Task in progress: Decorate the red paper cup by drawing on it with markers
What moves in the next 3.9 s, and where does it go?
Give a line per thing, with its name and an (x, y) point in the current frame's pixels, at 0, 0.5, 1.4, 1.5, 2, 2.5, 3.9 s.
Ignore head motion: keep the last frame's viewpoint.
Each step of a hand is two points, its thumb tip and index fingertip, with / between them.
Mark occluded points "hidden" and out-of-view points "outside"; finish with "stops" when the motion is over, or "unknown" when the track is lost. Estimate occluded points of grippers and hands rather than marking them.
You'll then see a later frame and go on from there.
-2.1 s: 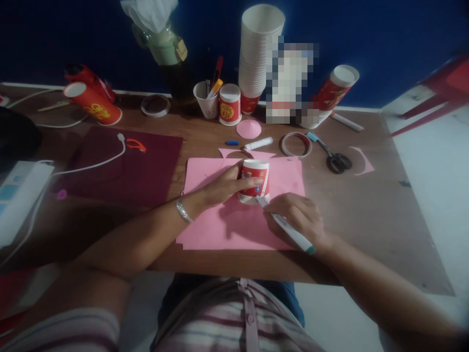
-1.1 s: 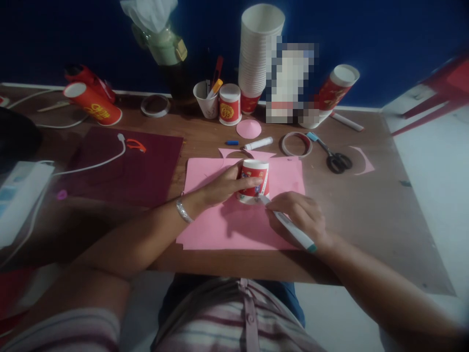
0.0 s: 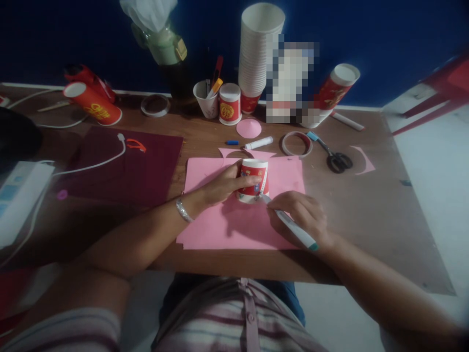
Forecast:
white marker with green end: (289, 223) (290, 222) (288, 225) (290, 229) (284, 195) (273, 205) (284, 233)
left hand: (262, 178)/(262, 174) (261, 178)/(262, 174) (264, 176)/(261, 175) (263, 175)/(260, 175) (254, 168)/(259, 166) (261, 174)/(261, 170) (259, 172)/(258, 167)
right hand: (272, 203)/(268, 212) (273, 202)/(269, 212) (271, 208)/(265, 214) (273, 212)/(264, 216) (271, 195)/(268, 191) (271, 202)/(260, 203) (269, 215)/(268, 223)

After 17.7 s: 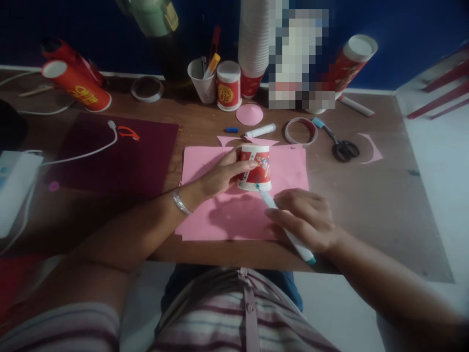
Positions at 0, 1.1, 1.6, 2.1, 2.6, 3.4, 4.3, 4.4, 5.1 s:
white marker with green end: (287, 226) (283, 225) (281, 223) (281, 222) (286, 226) (283, 223) (285, 200) (284, 201) (285, 223)
left hand: (260, 162)/(260, 155) (266, 167)/(260, 157) (266, 166)/(261, 157) (268, 166)/(261, 158) (267, 169)/(261, 158) (268, 169)/(261, 156) (256, 159)/(258, 145) (262, 165)/(260, 151) (263, 165)/(256, 151)
right hand: (269, 220)/(267, 218) (267, 209)/(266, 215) (264, 206)/(264, 211) (264, 207)/(263, 211) (270, 209)/(267, 216) (268, 205)/(266, 213) (270, 192)/(268, 188) (271, 195)/(269, 190) (268, 209)/(265, 211)

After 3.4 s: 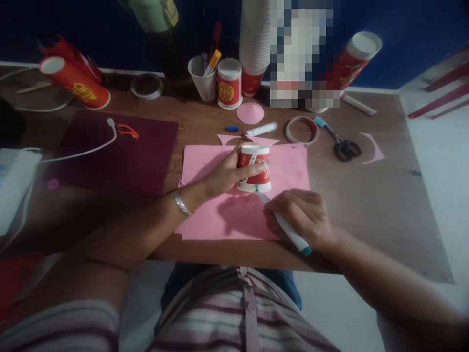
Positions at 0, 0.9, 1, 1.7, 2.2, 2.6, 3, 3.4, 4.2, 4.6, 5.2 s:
white marker with green end: (284, 223) (286, 200) (285, 201) (286, 223) (288, 220) (287, 221) (287, 220) (287, 219) (286, 220) (287, 219) (288, 223)
left hand: (269, 168)/(262, 155) (257, 158)/(259, 144) (263, 164)/(261, 150) stops
right hand: (268, 204)/(266, 213) (271, 192)/(269, 187) (272, 195)/(270, 190) (269, 209)/(265, 210) (270, 203)/(268, 209) (269, 204)/(266, 209) (269, 203)/(266, 209) (268, 202)/(265, 206) (271, 204)/(265, 209) (271, 202)/(267, 207) (269, 205)/(266, 212)

